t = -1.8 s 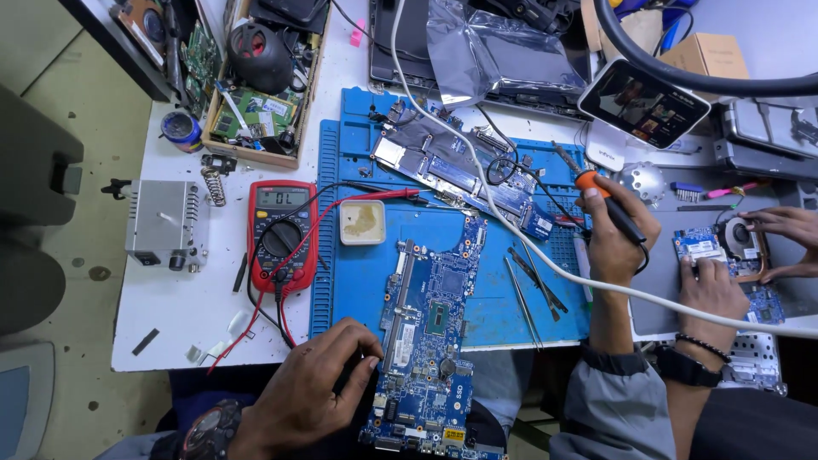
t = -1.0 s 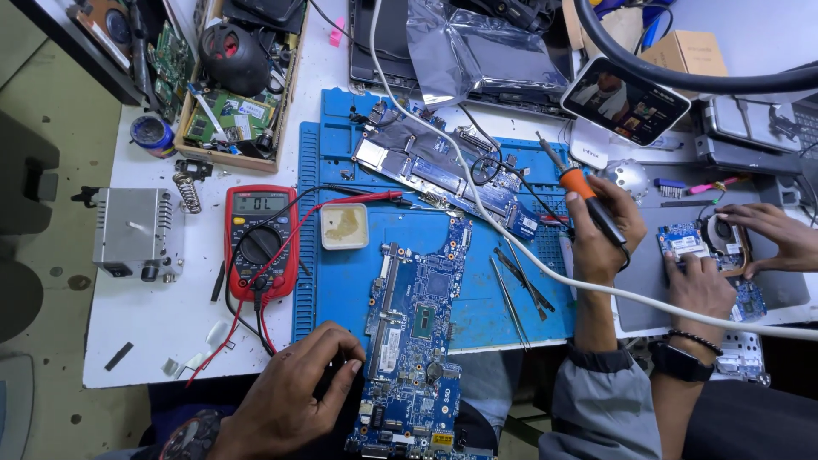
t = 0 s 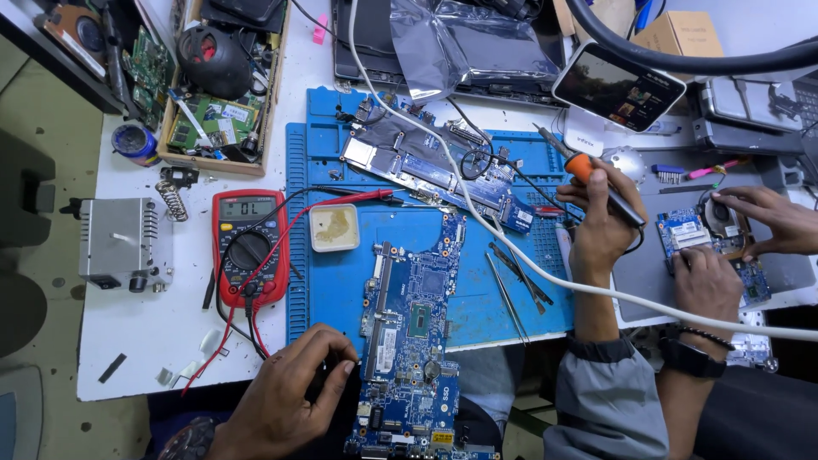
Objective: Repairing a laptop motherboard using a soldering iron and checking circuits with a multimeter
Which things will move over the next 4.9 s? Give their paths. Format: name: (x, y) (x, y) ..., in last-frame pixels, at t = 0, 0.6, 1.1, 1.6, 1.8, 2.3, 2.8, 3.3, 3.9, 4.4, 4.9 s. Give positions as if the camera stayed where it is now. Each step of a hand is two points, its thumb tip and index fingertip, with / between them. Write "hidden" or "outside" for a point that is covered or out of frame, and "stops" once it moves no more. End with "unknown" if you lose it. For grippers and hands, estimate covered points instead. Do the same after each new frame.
orange and black soldering iron: (580, 167) (574, 175) (575, 174) (564, 178) (572, 177) (595, 171) (590, 177) (580, 177) (578, 183) (587, 179) (549, 276)
left hand: (349, 364)/(352, 360) (350, 365)/(352, 363) (348, 366)/(349, 363) (346, 364)/(348, 361) (346, 365)/(347, 361) (346, 364)/(346, 362) (346, 366)/(348, 364) (347, 364)/(347, 363) (344, 364)/(347, 363) (345, 352)/(347, 353) (321, 326)/(323, 325)
right hand: (597, 173)/(595, 159) (589, 174)/(594, 187) (585, 179)/(585, 169) (563, 193)/(570, 175) (571, 191)/(581, 172) (603, 180)/(607, 164) (596, 178)/(604, 188) (585, 178)/(585, 170) (585, 186)/(584, 177) (590, 184)/(594, 173) (562, 277)/(551, 264)

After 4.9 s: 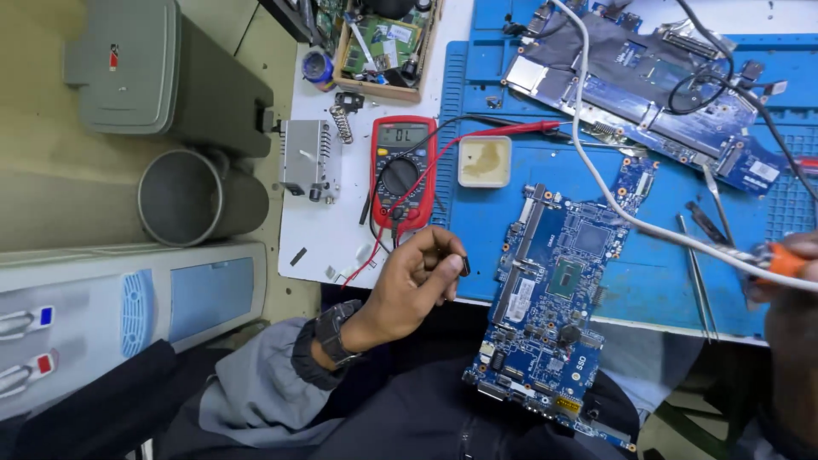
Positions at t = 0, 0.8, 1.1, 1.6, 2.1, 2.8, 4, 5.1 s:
orange and black soldering iron: (785, 262) (611, 295) stops
right hand: (811, 267)/(794, 245) (604, 302)/(602, 276) (602, 303)/(600, 277) stops

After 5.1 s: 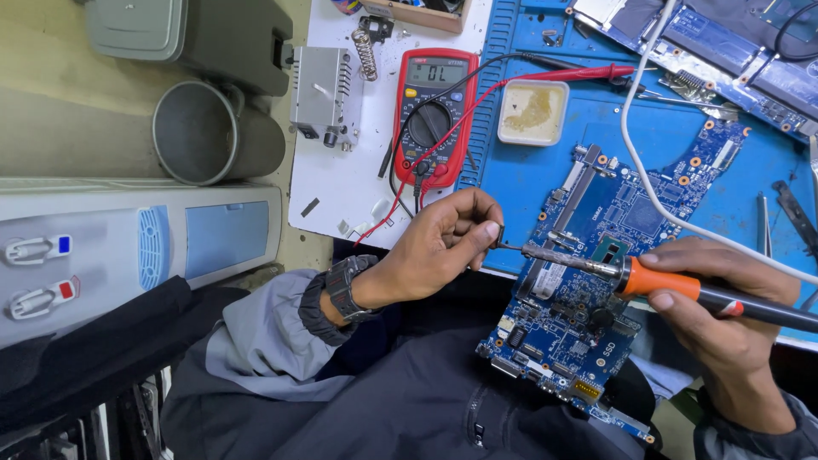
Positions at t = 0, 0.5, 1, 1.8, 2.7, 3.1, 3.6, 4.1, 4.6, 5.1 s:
orange and black soldering iron: (661, 282) (661, 283) (652, 286) (678, 295) (677, 290) (671, 290) (691, 257) stops
left hand: (496, 228)/(500, 232) (495, 228)/(499, 230) (496, 229)/(500, 233) (497, 227)/(505, 221) (504, 240)/(514, 215) (503, 242)/(516, 230) (499, 240)/(510, 224) (491, 240)/(510, 232) stops
right hand: (649, 288)/(651, 260) (650, 288)/(651, 260) (641, 296)/(643, 263) (679, 297)/(667, 272) (675, 293)/(668, 265) (669, 291)/(665, 267) (694, 262)/(693, 239) (695, 261)/(685, 243) stops

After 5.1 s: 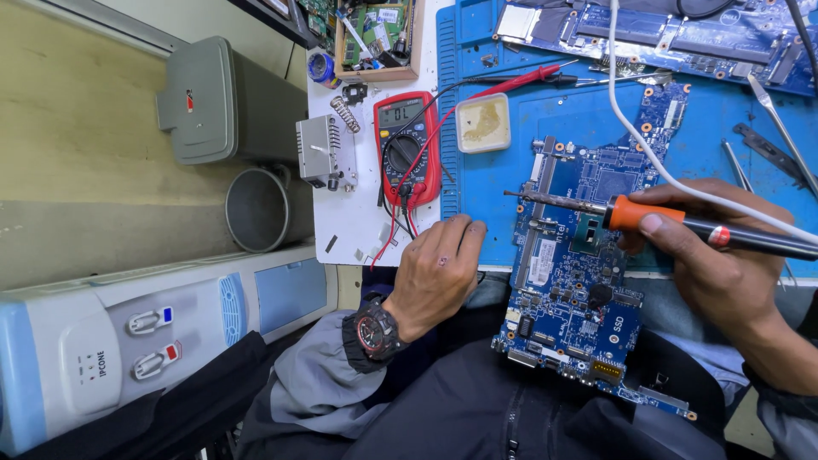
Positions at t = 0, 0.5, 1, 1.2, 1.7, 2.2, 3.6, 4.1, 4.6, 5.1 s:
orange and black soldering iron: (642, 215) (642, 216) (640, 217) (641, 216) (642, 219) (639, 215) (577, 271) stops
small flat black electronic component: hidden hidden hidden hidden (478, 221) (490, 232) hidden hidden hidden hidden
left hand: (464, 234)/(478, 227) (474, 230)/(480, 229) (473, 235)/(488, 215) (437, 231)/(475, 208) (466, 229)/(469, 226) (480, 238)/(477, 234) (518, 301)/(519, 302) (527, 306)/(527, 297) (533, 303)/(536, 291) (531, 299)/(532, 287)
right hand: (643, 214)/(637, 199) (644, 215)/(640, 197) (643, 215)/(638, 200) (644, 215)/(638, 200) (645, 217)/(638, 201) (637, 220)/(634, 202) (565, 311)/(569, 291) (563, 310)/(562, 289) (567, 304)/(565, 288) (569, 304)/(565, 286)

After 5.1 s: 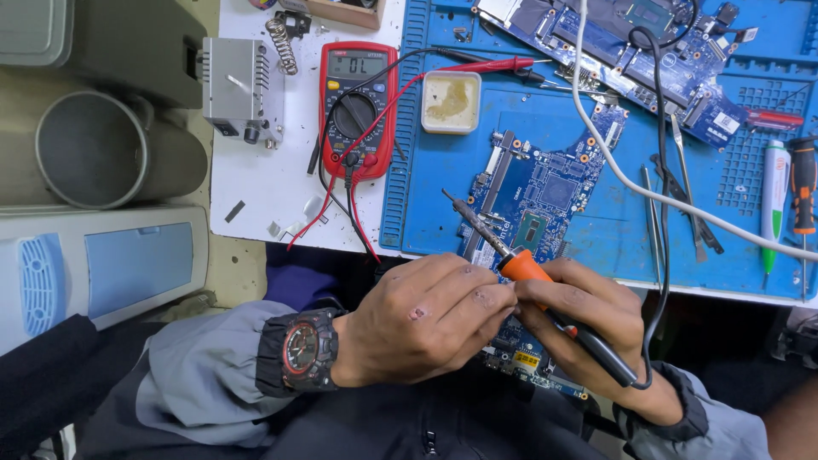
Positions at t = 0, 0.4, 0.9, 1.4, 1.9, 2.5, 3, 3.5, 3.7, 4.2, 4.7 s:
orange and black soldering iron: (525, 271) (522, 273) (516, 266) (511, 265) (605, 250) (625, 243) (614, 240) (612, 243) (623, 237) (612, 229) (604, 230)
small flat black electronic component: hidden hidden (519, 291) (495, 265) (469, 239) (463, 208) (462, 209) (461, 208) (457, 200) (459, 203) (461, 207)
left hand: (511, 304)/(507, 290) (511, 303)/(504, 298) (498, 298)/(511, 282) (482, 298)/(523, 280) (471, 253)/(478, 218) (467, 236)/(469, 187) (464, 232)/(466, 190) (465, 233)/(465, 191) (462, 225)/(462, 180) (459, 217)/(461, 184) (461, 222)/(465, 188)
right hand: (519, 305)/(518, 287) (515, 308)/(517, 292) (516, 297)/(510, 286) (516, 304)/(504, 281) (640, 279)/(607, 258) (646, 256)/(614, 231) (629, 258)/(603, 223) (632, 261)/(602, 229) (640, 249)/(610, 219) (632, 228)/(607, 211) (621, 228)/(597, 208)

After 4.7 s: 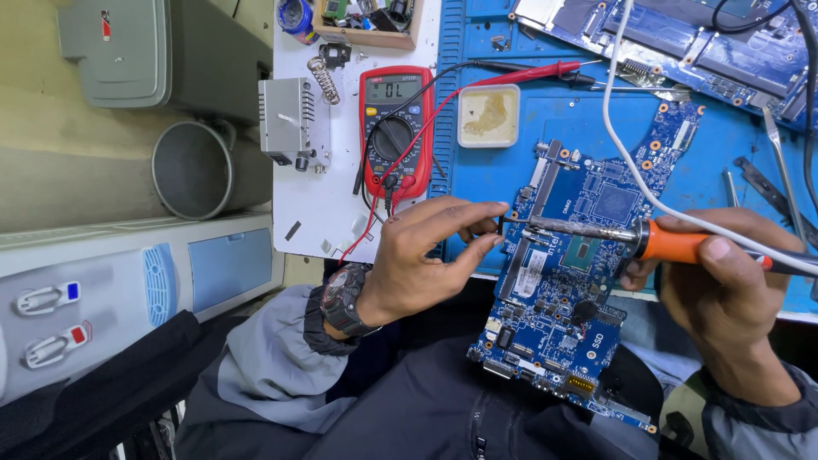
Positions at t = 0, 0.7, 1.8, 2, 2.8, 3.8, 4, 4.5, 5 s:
orange and black soldering iron: (672, 244) (667, 249) (666, 252) (664, 253) (667, 253) (664, 250) (669, 251) (661, 253) (638, 258)
small flat black electronic component: (500, 225) (499, 226) (500, 224) (499, 223) (500, 224) (501, 224) (500, 224) (467, 237) hidden
left hand: (501, 240)/(502, 206) (501, 239)/(502, 208) (501, 238)/(502, 206) (501, 237)/(502, 205) (500, 237)/(504, 208) (502, 237)/(504, 208) (502, 240)/(501, 206) (464, 240)/(467, 228) (456, 233)/(472, 233)
right hand: (693, 243)/(664, 218) (690, 250)/(661, 224) (692, 252)/(661, 231) (689, 252)/(667, 232) (694, 254)/(665, 236) (691, 250)/(660, 232) (698, 251)/(666, 230) (692, 249)/(666, 229) (659, 254)/(637, 239)

